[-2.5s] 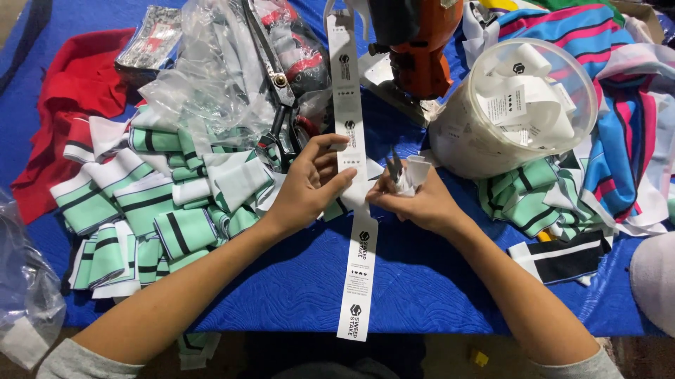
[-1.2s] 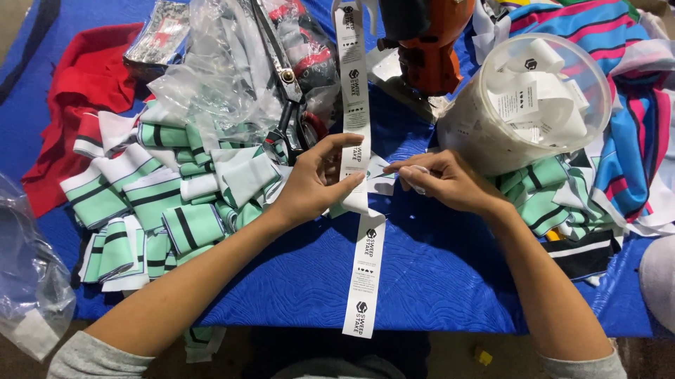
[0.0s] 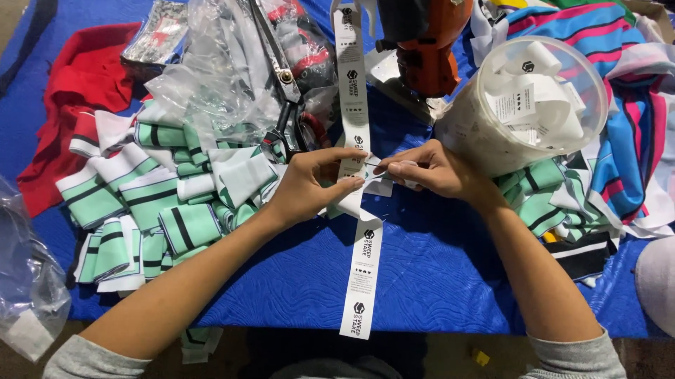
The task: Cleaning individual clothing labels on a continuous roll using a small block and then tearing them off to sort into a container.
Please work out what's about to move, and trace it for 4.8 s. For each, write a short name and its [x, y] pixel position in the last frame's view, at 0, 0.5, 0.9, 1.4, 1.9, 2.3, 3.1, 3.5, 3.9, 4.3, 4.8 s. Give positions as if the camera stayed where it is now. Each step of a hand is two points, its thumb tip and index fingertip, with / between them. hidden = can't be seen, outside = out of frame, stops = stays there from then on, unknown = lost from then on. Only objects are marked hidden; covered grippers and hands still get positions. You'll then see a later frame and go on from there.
small snips with white cloth-wrapped handle: [404, 172] [405, 176] [408, 176] [395, 179] [392, 179] stops
right hand: [392, 167]/[374, 174] [388, 174]/[395, 194] [391, 176]/[410, 200] [378, 177]/[402, 201] [375, 176]/[401, 203] [376, 177]/[400, 203] [374, 178]/[399, 206] [375, 176]/[399, 204] stops

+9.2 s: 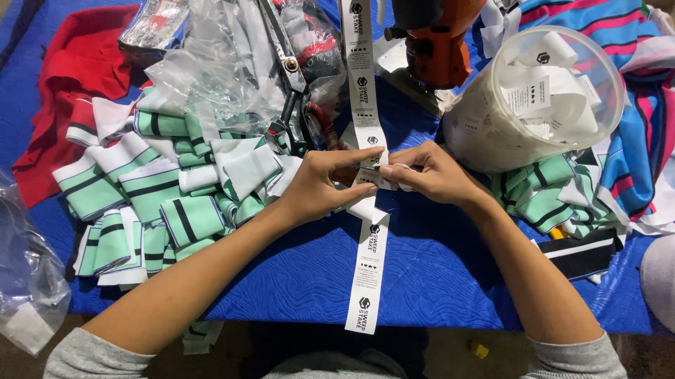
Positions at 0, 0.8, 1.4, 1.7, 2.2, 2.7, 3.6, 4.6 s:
long white printed label strip: [370, 163] [369, 164] [370, 164] [370, 164] [335, 76] [356, 75] [367, 70] [367, 70]
small snips with white cloth-wrapped handle: [397, 174] [396, 174] [396, 174] [396, 174] [394, 148] [399, 146] [407, 142] [407, 142]
longer cut piece of white label tape: hidden hidden hidden hidden [352, 221] [355, 212] [381, 197] [368, 153]
left hand: [374, 188]/[383, 145] [373, 189]/[382, 147] [370, 190]/[381, 148] [372, 190]/[381, 149] [334, 133]/[320, 90] [344, 139]/[325, 83] [365, 209]/[382, 132] [370, 160]/[367, 155]
right hand: [380, 173]/[400, 195] [379, 174]/[403, 195] [380, 174]/[406, 196] [380, 174]/[405, 196] [391, 143]/[389, 124] [372, 158]/[385, 139] [424, 127]/[429, 103] [372, 168]/[367, 169]

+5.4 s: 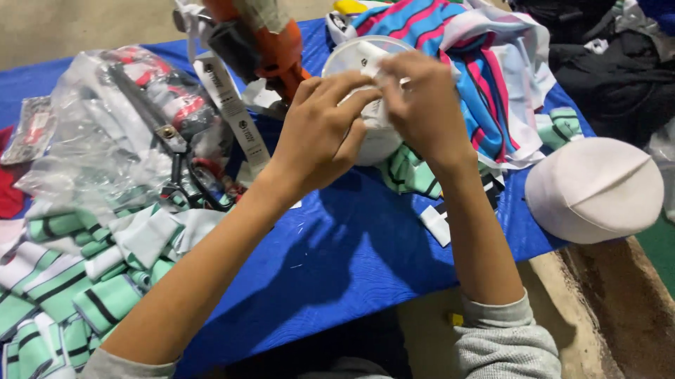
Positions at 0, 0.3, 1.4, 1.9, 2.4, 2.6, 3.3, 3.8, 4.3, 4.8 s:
long white printed label strip: [234, 111] [234, 111] [244, 123] [237, 132] [263, 159] [262, 163] [242, 161] [249, 165] stops
small snips with white cloth-wrapped handle: [315, 162] [315, 162] [302, 165] [318, 155] [328, 170] [328, 172] [322, 186] [333, 201] [326, 210] [325, 209]
longer cut piece of white label tape: [371, 89] [374, 84] [381, 104] stops
left hand: [358, 117]/[373, 101] [360, 109]/[354, 119] [285, 187]/[275, 169] [260, 197]/[262, 196] [293, 277]/[288, 241] [241, 199]/[225, 172] [256, 208]/[251, 199] [267, 221]/[257, 187] [273, 227]/[265, 191] [274, 229]/[267, 192]
right hand: [390, 78]/[389, 88] [385, 113]/[400, 110] [311, 176]/[307, 158] [309, 171]/[313, 152] [279, 189]/[287, 191] [278, 189]/[282, 191] [282, 175]/[295, 204] [291, 200]/[300, 228] [281, 215]/[307, 234] [283, 212]/[307, 233]

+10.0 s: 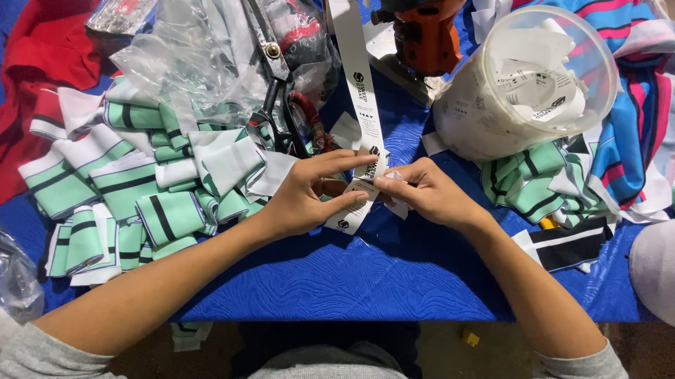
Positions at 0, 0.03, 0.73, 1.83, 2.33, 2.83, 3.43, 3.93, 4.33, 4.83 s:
long white printed label strip: [367, 118] [367, 118] [368, 119] [353, 86] [358, 92] [367, 113] [360, 113] [348, 115] [357, 123] [353, 137]
small snips with white cloth-wrapped handle: [392, 182] [392, 182] [393, 184] [404, 158] stops
short cut piece of white label tape: hidden hidden hidden [361, 194] [580, 105] [567, 88] [552, 88] stops
left hand: [365, 197]/[377, 155] [365, 197]/[377, 154] [364, 199]/[377, 157] [355, 173]/[363, 135] [367, 193]/[372, 161] [382, 248]/[403, 210] [369, 218]/[375, 159] [348, 166]/[346, 134] [363, 206]/[366, 155] [351, 173]/[344, 138]
right hand: [372, 181]/[390, 212] [372, 181]/[390, 213] [373, 183]/[394, 213] [364, 182]/[361, 180] [570, 76]/[569, 64] [497, 116]/[500, 112] [383, 175]/[382, 206] [352, 229]/[360, 236] [363, 209]/[390, 229] [374, 208]/[378, 221]

